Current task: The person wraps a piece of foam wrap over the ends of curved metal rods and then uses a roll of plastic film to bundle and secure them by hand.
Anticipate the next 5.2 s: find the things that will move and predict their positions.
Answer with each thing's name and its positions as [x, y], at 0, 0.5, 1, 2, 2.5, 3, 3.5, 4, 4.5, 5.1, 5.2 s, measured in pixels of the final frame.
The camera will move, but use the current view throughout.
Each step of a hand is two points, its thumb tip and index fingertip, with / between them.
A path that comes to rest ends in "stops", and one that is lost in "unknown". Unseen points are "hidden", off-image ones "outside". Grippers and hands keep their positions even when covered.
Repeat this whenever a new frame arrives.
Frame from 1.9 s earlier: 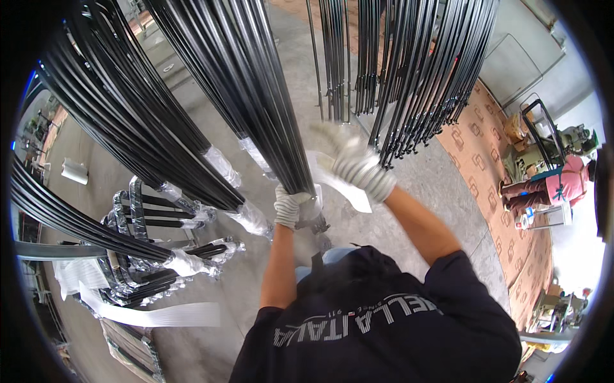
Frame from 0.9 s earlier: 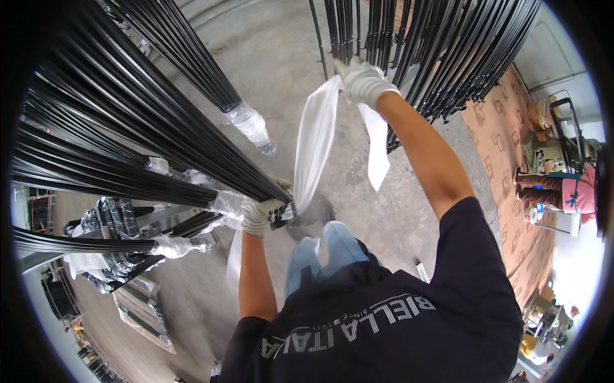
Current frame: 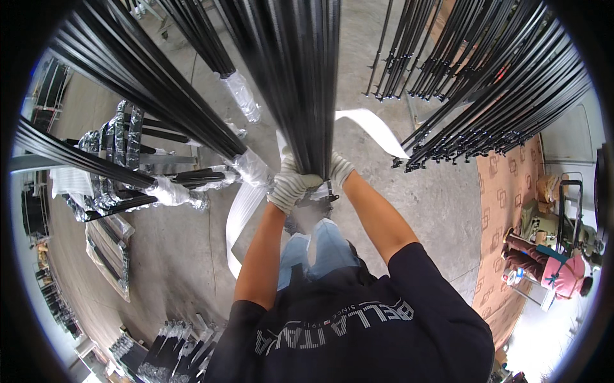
bundle of curved black metal rods: [296, 72] [353, 77] [333, 75] [337, 70] [310, 78] [314, 90] [335, 86] [349, 76] [372, 72] [350, 78] [347, 78]
white foam wrap strip: [360, 120] [309, 177] [290, 190] [363, 192] [340, 184] [315, 199] [302, 200] [309, 190] [337, 192] stops
left hand: [317, 179]/[314, 157] [307, 193]/[310, 148] [303, 213]/[296, 205] [337, 172]/[337, 147] [335, 188]/[332, 163] [291, 208]/[286, 173] [295, 231]/[288, 229] [296, 239]/[297, 225] [325, 204]/[309, 179] [342, 187]/[351, 173] [343, 190]/[353, 173]
right hand: [298, 142]/[292, 143] [315, 162]/[308, 167] [327, 176]/[315, 167] [392, 189]/[393, 181] [349, 155]/[349, 153] [295, 164]/[291, 155] [319, 210]/[321, 184] [319, 188]/[320, 175] [338, 227]/[333, 216] [366, 239]/[365, 231] [375, 228]/[373, 221]

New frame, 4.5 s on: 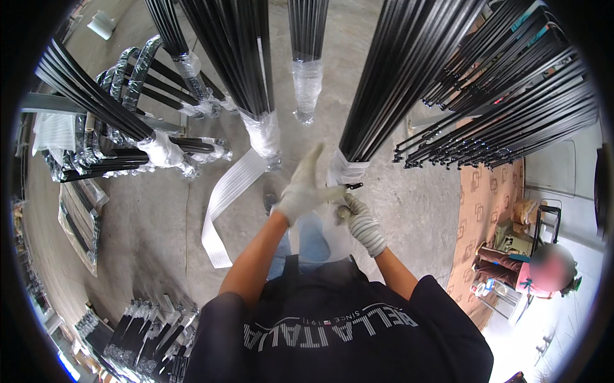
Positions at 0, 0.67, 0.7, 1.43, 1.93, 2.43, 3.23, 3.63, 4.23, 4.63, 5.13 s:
bundle of curved black metal rods: [398, 67] [378, 68] [375, 67] [329, 67] [343, 74] [342, 67] [293, 34] [301, 44] [302, 56] [345, 45] outside
white foam wrap strip: [343, 174] [348, 179] [346, 178] [325, 169] [330, 174] [335, 173] [335, 174] [343, 182] [341, 178] [346, 176] [331, 157]
left hand: [336, 182]/[324, 155] [351, 169]/[360, 158] [353, 172]/[363, 158] [316, 167]/[311, 132] [304, 174]/[307, 153] [341, 212]/[341, 206] [332, 169]/[334, 159] [346, 194]/[340, 170] [347, 184]/[339, 161] [343, 189]/[337, 161] [347, 170]/[324, 141]
right hand: [340, 209]/[336, 199] [368, 224]/[367, 217] [377, 215]/[375, 208] [321, 143]/[316, 141] [321, 148]/[314, 144] [332, 199]/[329, 189] [365, 188]/[362, 185] [368, 169]/[367, 166] [361, 201]/[361, 192] [360, 186]/[364, 181] [351, 170]/[358, 164]

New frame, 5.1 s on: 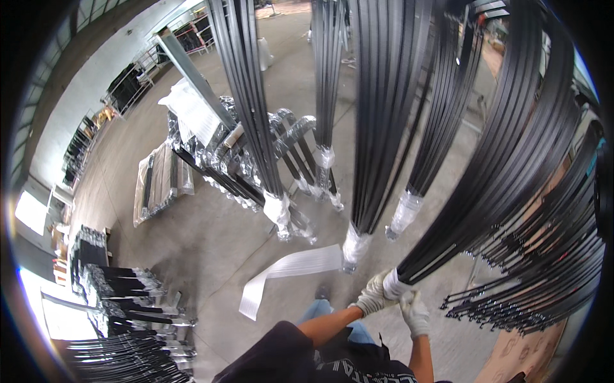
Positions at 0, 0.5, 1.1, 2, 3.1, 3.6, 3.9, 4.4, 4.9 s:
bundle of curved black metal rods: [508, 158] [507, 151] [490, 143] [409, 152] [405, 202] [411, 200] [413, 198] [424, 214] [425, 219]
white foam wrap strip: [395, 283] hidden hidden [386, 274] [407, 262] [409, 264] [408, 263] [416, 264] [415, 263]
roll of clear plastic film: [231, 138] [231, 138] [220, 147] [415, 311] [416, 283] [414, 286] [412, 287] [414, 291] [411, 294]
left hand: [402, 298]/[397, 269] [397, 284]/[392, 263] [386, 288]/[382, 268] [392, 288]/[384, 263] [409, 291]/[410, 280] [405, 286]/[402, 283] [400, 288]/[396, 285] [409, 293]/[418, 283] [408, 294]/[411, 287]
right hand: [404, 300]/[412, 298] [244, 190]/[246, 182] [221, 150]/[220, 143] [422, 314]/[420, 299] [425, 288]/[417, 269] [407, 296]/[419, 278] [406, 292]/[418, 279] [402, 299]/[412, 281] [402, 301]/[407, 283]

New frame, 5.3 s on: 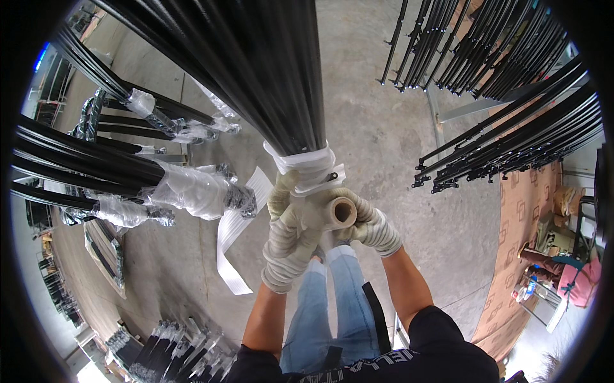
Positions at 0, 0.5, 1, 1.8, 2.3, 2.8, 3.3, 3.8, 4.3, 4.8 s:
bundle of curved black metal rods: [259, 67] [268, 62] [274, 64] [274, 65] [263, 71] [263, 71] [263, 71] [263, 71] [198, 66] [190, 58]
white foam wrap strip: [307, 168] [303, 165] [306, 165] [307, 178] [300, 187] [300, 187] [300, 187] [300, 187] [304, 195] [307, 186]
roll of clear plastic film: [337, 214] [339, 222] [333, 206] [348, 217] [339, 232] [335, 265] [355, 252] [372, 190] [340, 155] [331, 146]
left hand: [328, 225]/[313, 200] [326, 222]/[323, 209] [325, 224]/[319, 201] [328, 226]/[323, 225] [318, 226]/[322, 225] [316, 250]/[314, 245] [308, 245]/[308, 244] [262, 166]/[280, 154] [292, 154]/[302, 152] [300, 195]/[296, 171]
right hand: [337, 235]/[325, 197] [330, 236]/[329, 200] [345, 215]/[334, 189] [343, 217]/[350, 191] [332, 232]/[345, 204] [344, 264]/[337, 227] [356, 253]/[347, 233] [363, 195]/[365, 182] [336, 156]/[340, 146] [327, 150]/[330, 135]

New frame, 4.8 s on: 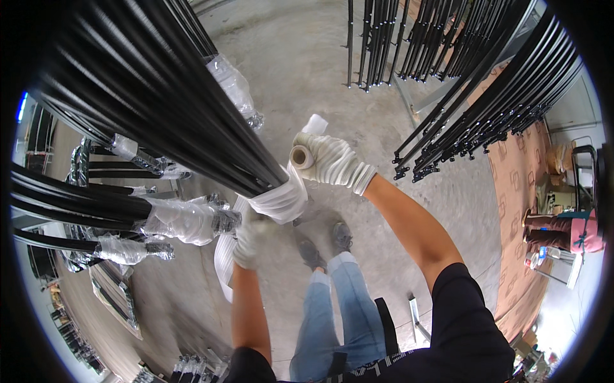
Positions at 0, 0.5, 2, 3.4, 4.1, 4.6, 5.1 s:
bundle of curved black metal rods: [158, 101] [136, 114] [117, 216] [131, 154] [135, 142] [136, 127] [159, 104]
white foam wrap strip: [283, 199] [284, 198] [268, 214] [281, 189] [278, 193] [287, 192] [270, 194]
roll of clear plastic film: [301, 158] [332, 160] [349, 200] [345, 210] [340, 182] [358, 211] [330, 203]
left hand: [280, 209]/[273, 187] [275, 200]/[278, 187] [271, 226]/[252, 218] [279, 225]/[242, 189] [274, 213]/[249, 188] [280, 211]/[249, 186] [288, 207]/[231, 183]
right hand: [298, 162]/[299, 148] [334, 164]/[336, 154] [325, 191]/[323, 182] [359, 236]/[319, 219] [336, 202]/[320, 178] [359, 243]/[336, 219] [314, 189]/[320, 161]

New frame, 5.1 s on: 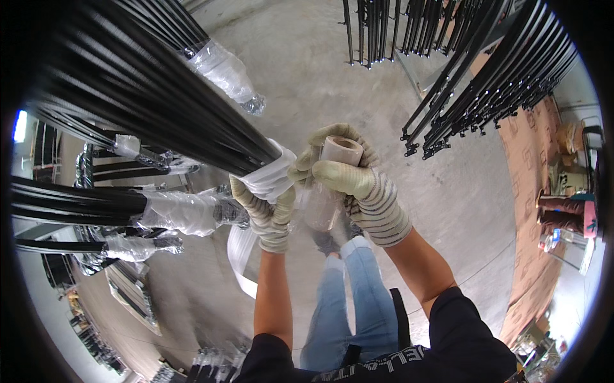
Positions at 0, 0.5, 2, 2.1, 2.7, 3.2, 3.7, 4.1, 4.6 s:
bundle of curved black metal rods: [153, 96] [223, 88] [265, 57] [261, 59] [264, 60] [280, 3] outside [285, 7] [232, 45]
white foam wrap strip: [271, 175] [266, 178] [295, 173] [291, 175] [304, 190] [280, 209] [293, 176] [293, 187] [272, 197]
roll of clear plastic film: [333, 180] [314, 169] [335, 179] [331, 181] [292, 170] [259, 161] [245, 171] [228, 189] [319, 192]
left hand: [292, 188]/[231, 167] [300, 192]/[233, 170] [294, 185]/[258, 152] [292, 186]/[257, 152] [300, 199]/[270, 162] [296, 201]/[200, 166] [280, 197]/[248, 154] [253, 212]/[241, 170] [324, 222]/[288, 203]
right hand: [314, 165]/[319, 136] [279, 180]/[311, 132] [313, 142]/[317, 131] [314, 148]/[317, 134] [291, 99]/[282, 83] [294, 114]/[289, 96] [294, 197]/[283, 159] [291, 193]/[285, 153] [317, 198]/[309, 150]

